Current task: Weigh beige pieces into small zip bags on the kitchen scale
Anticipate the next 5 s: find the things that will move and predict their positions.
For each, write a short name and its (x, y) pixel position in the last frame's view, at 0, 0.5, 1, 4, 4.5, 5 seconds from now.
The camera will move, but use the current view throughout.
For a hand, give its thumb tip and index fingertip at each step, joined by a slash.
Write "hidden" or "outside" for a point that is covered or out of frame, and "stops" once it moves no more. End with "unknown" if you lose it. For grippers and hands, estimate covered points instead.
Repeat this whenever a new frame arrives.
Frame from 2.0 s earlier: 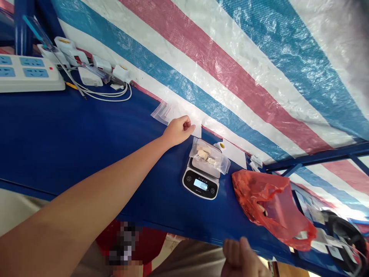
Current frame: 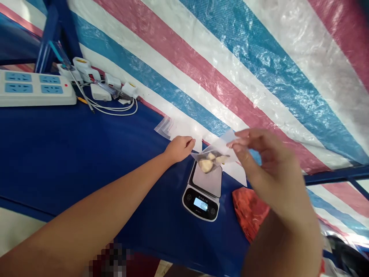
filled clear zip bag: (216, 155) (114, 102) (90, 96) stops
red plastic bag: (249, 212) (249, 212) (249, 212) (263, 219) (264, 219) (263, 216)
right hand: (233, 146)/(234, 139) (116, 71)/(108, 76) (163, 105)/(168, 104) (249, 218)/(254, 219) (249, 215)/(254, 216) (279, 216)/(284, 222)

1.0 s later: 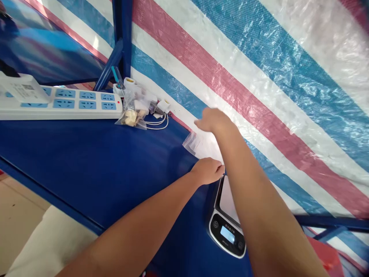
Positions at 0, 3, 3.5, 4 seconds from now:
red plastic bag: (327, 259) (298, 265) (300, 265) (301, 262)
right hand: (197, 123)/(200, 122) (281, 260)/(285, 261) (281, 256)/(286, 258) (324, 269)/outside

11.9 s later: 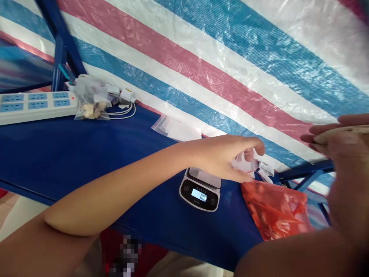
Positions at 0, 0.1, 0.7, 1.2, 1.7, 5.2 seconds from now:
small clear zip bag: (244, 162) (227, 173) (212, 170) stops
handful of beige pieces: hidden (329, 146) (248, 165) (249, 162) (245, 163) (238, 159)
left hand: (246, 179)/(262, 163) (227, 181)/(244, 172) (187, 137)/(181, 141) stops

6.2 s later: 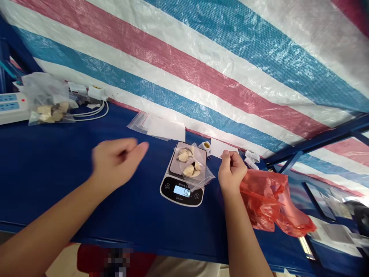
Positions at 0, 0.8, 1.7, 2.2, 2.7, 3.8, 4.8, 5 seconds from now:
small clear zip bag: (194, 164) (194, 164) (196, 165) (206, 173) (218, 173) (216, 169) (188, 162) (188, 162)
handful of beige pieces: (192, 170) (190, 172) (224, 158) (230, 157) (238, 156) (235, 155) (223, 158) (223, 156)
left hand: (149, 142)/(133, 159) (172, 139)/(168, 143) (198, 153)/(199, 145) (207, 152)/(214, 151) (223, 148)/(228, 152) (229, 145)/(235, 147) (162, 129)/(159, 140) (164, 131)/(160, 141)
right hand: (227, 151)/(223, 163) (185, 177)/(189, 161) (218, 153)/(218, 158) (224, 153)/(223, 157) (232, 152)/(231, 156) (231, 151)/(231, 158) (222, 146)/(223, 151) (224, 151)/(225, 151)

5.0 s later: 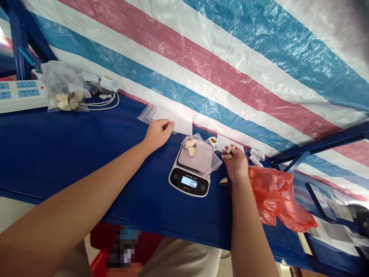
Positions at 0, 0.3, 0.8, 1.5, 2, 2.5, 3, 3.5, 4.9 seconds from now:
small clear zip bag: (201, 154) (201, 154) (201, 154) (201, 154) (201, 154) (201, 154) (201, 154) (209, 163) (182, 144)
handful of beige pieces: (229, 152) (229, 148) (231, 144) (200, 161) (200, 161) (200, 161) (198, 160) (237, 145) hidden
left hand: (174, 123)/(169, 133) (174, 123)/(169, 133) (174, 123)/(170, 133) (174, 123)/(170, 131) (174, 126)/(159, 131) (173, 126)/(160, 130) (172, 125)/(169, 124) (203, 185)/(224, 156) (215, 173)/(220, 152)
right hand: (231, 146)/(232, 147) (227, 150)/(231, 145) (231, 147)/(234, 144) (227, 146)/(225, 149) (235, 148)/(244, 165) (215, 151)/(218, 153) (193, 164)/(195, 157) (235, 143)/(241, 146) (142, 264)/(131, 250)

